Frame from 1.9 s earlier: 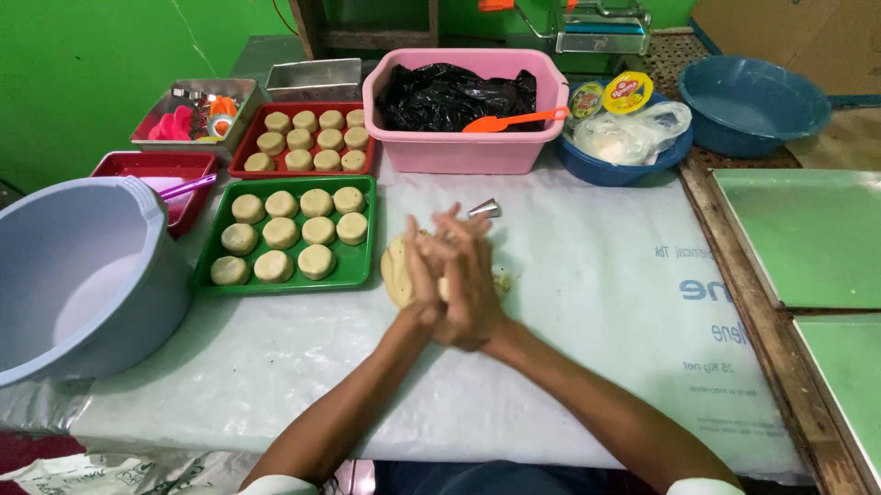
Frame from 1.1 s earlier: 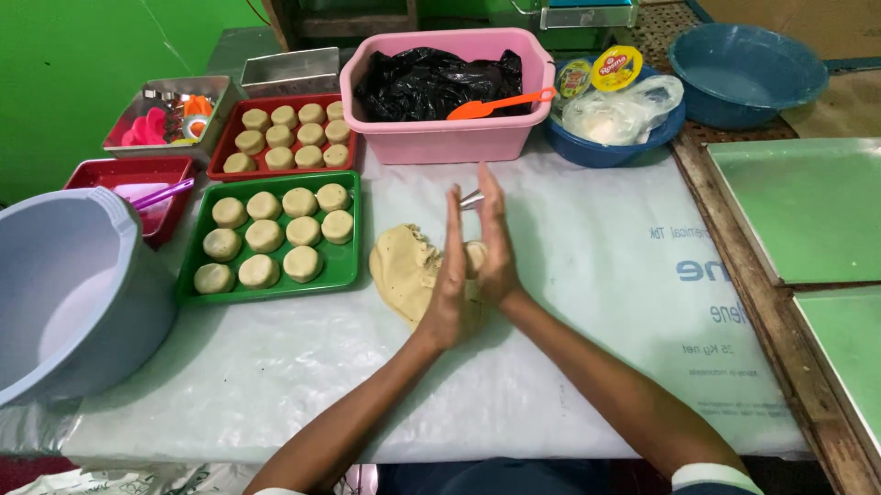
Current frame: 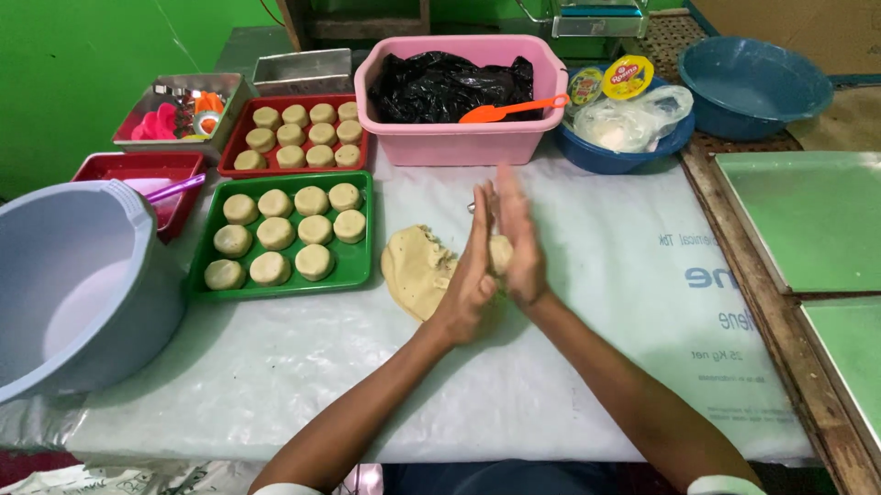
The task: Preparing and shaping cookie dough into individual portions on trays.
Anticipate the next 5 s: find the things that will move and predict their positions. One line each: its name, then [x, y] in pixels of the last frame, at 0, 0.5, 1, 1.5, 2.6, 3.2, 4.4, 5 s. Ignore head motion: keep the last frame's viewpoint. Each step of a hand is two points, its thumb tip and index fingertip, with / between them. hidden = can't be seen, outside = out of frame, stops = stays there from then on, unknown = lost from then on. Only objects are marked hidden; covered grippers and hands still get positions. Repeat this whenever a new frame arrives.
small round dough portion: [500, 254] [500, 255] [451, 249] [450, 256] [448, 258] [444, 255] [452, 241] [461, 233]
left hand: [494, 290]/[479, 186] [512, 289]/[476, 192] [419, 210]/[406, 166] [397, 210]/[409, 165] [420, 210]/[405, 164] [417, 213]/[395, 164] [458, 215]/[411, 190] [476, 230]/[434, 201]
right hand: [526, 207]/[505, 163] [553, 205]/[521, 147] [501, 240]/[455, 188] [477, 231]/[433, 218] [467, 242]/[444, 216] [461, 249]/[442, 215] [477, 236]/[473, 184] [463, 254]/[455, 215]

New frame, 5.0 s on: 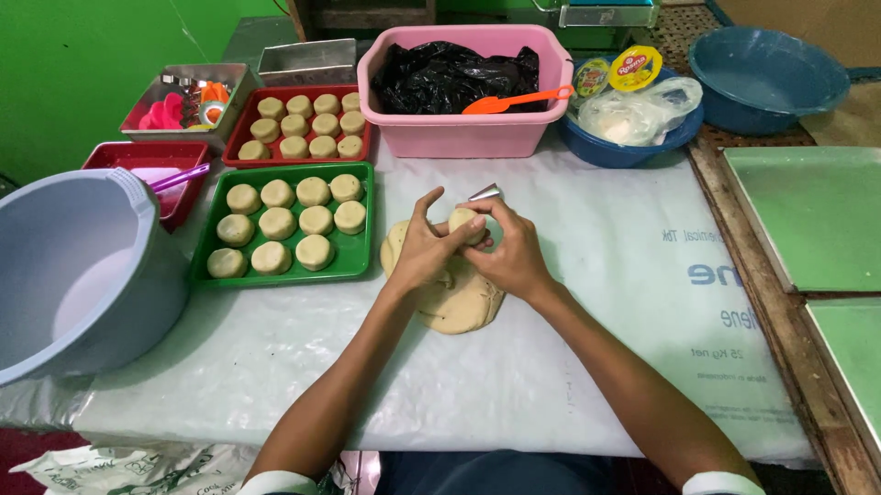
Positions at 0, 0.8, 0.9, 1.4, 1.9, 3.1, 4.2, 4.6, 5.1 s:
small round dough portion: [467, 226] [468, 238] [469, 237] [473, 240] [472, 243] [481, 240] [453, 240] stops
left hand: [481, 223]/[440, 193] [479, 228]/[448, 192] [481, 234]/[452, 199] [485, 250]/[453, 194] [475, 232]/[448, 193] [488, 250]/[455, 199] [480, 256]/[459, 207] [481, 261]/[461, 206] [479, 259]/[453, 207]
right hand: [468, 247]/[460, 207] [453, 257]/[450, 211] [459, 251]/[451, 215] [466, 254]/[453, 227] [449, 268]/[441, 221] [461, 253]/[461, 230] [456, 255]/[445, 228] stops

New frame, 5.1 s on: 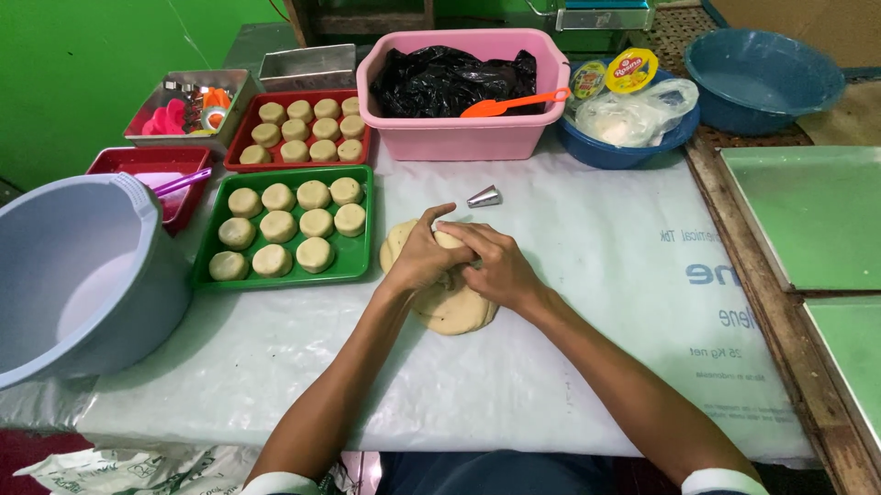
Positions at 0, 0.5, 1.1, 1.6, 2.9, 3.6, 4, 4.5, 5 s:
small round dough portion: [450, 241] [449, 241] [446, 239] [447, 239] [466, 232] [467, 230] [465, 239] [475, 241] [478, 243]
left hand: [479, 260]/[453, 208] [481, 261]/[457, 210] [481, 255]/[457, 209] [478, 249]/[451, 205] [461, 216]/[441, 197] [478, 232]/[450, 195] [474, 227]/[453, 195] [486, 243]/[462, 198] [494, 256]/[468, 197]
right hand: [463, 256]/[441, 227] [463, 255]/[440, 226] [457, 255]/[437, 228] [465, 257]/[439, 228] [461, 256]/[454, 197] [460, 252]/[450, 212] [457, 253]/[450, 217] [459, 250]/[458, 225] [457, 255]/[456, 233]

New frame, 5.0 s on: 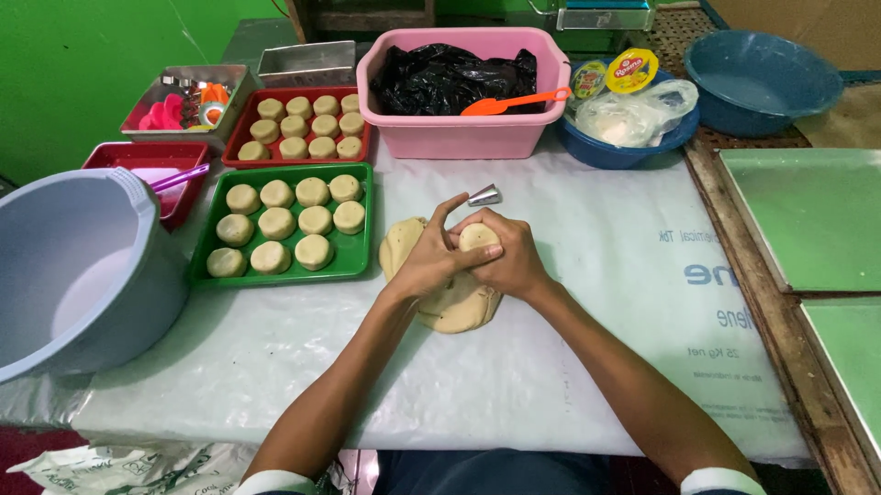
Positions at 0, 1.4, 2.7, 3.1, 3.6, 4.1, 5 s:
small round dough portion: [478, 242] [459, 239] [337, 259] stops
left hand: [493, 255]/[467, 195] [469, 233]/[443, 190] [461, 252]/[450, 228] [449, 235]/[434, 211] [455, 229]/[442, 229] [446, 221]/[427, 216] [439, 227]/[449, 221]
right hand: [456, 254]/[455, 232] [454, 260]/[438, 212] [325, 270]/[331, 252] [406, 199]/[406, 192] [465, 256]/[473, 259] [444, 299]/[475, 282] [453, 300]/[474, 278]

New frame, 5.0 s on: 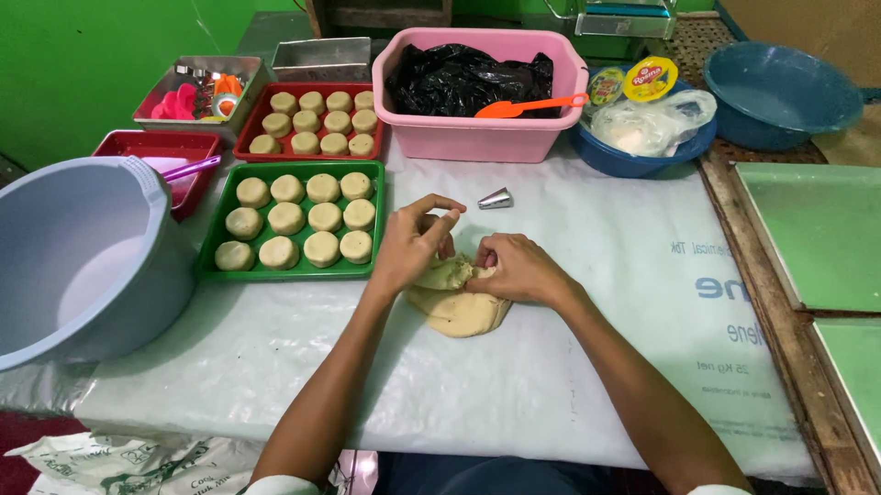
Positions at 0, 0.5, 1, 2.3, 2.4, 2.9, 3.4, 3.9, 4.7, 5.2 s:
large lump of dough: [456, 290] [454, 285] [463, 288] [485, 281] [494, 279] [482, 283] [493, 262] [504, 266] [504, 272] [521, 277]
left hand: [455, 217]/[464, 211] [409, 193]/[430, 206] [462, 227]/[455, 233] [522, 278]/[486, 209] [526, 294]/[493, 204] [478, 227]/[447, 213] [486, 258]/[475, 234] [489, 269]/[499, 235] [518, 230]/[493, 243] [517, 239]/[504, 245]
right hand: [463, 291]/[484, 271] [465, 283]/[446, 247] [498, 272]/[460, 254] [488, 226]/[482, 251] [485, 246]/[479, 251] [490, 269]/[480, 256] [509, 260]/[498, 232] [493, 247]/[493, 256] [493, 301]/[504, 262] [507, 312]/[516, 256]

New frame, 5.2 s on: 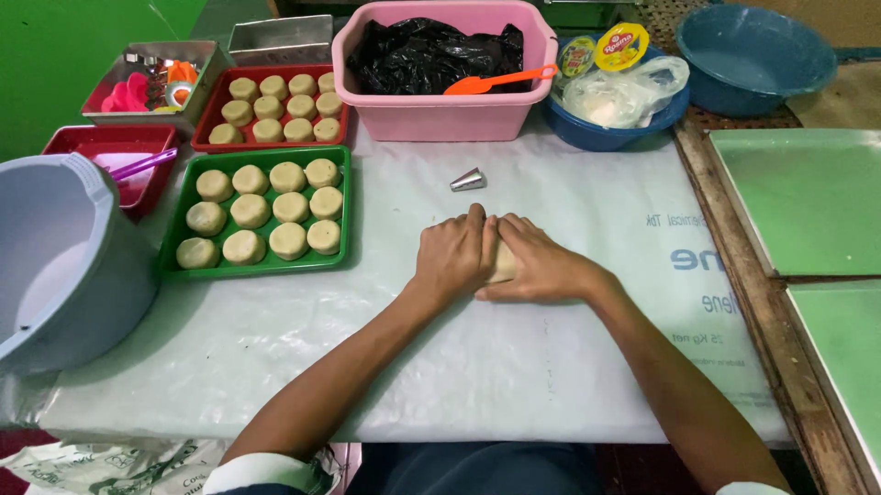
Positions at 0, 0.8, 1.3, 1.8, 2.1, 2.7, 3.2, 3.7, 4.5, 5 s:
large lump of dough: [498, 261] [476, 262] [483, 264] [485, 260] [484, 255] [488, 252] [487, 251] [486, 246] [495, 248] [507, 268]
left hand: [491, 223]/[479, 230] [455, 190]/[452, 180] [477, 206]/[462, 195] [481, 205]/[464, 210] [456, 195]/[457, 251] [440, 185]/[460, 241] [454, 191]/[461, 209] [428, 180]/[435, 186] [436, 187]/[465, 210] [512, 292]/[499, 278]
right hand: [484, 298]/[492, 241] [470, 215]/[477, 195] [480, 226]/[478, 233] [484, 220]/[495, 239] [494, 210]/[506, 238] [510, 202]/[517, 234] [510, 202]/[509, 227] [534, 188]/[498, 194] [538, 179]/[526, 216] [537, 180]/[537, 224]

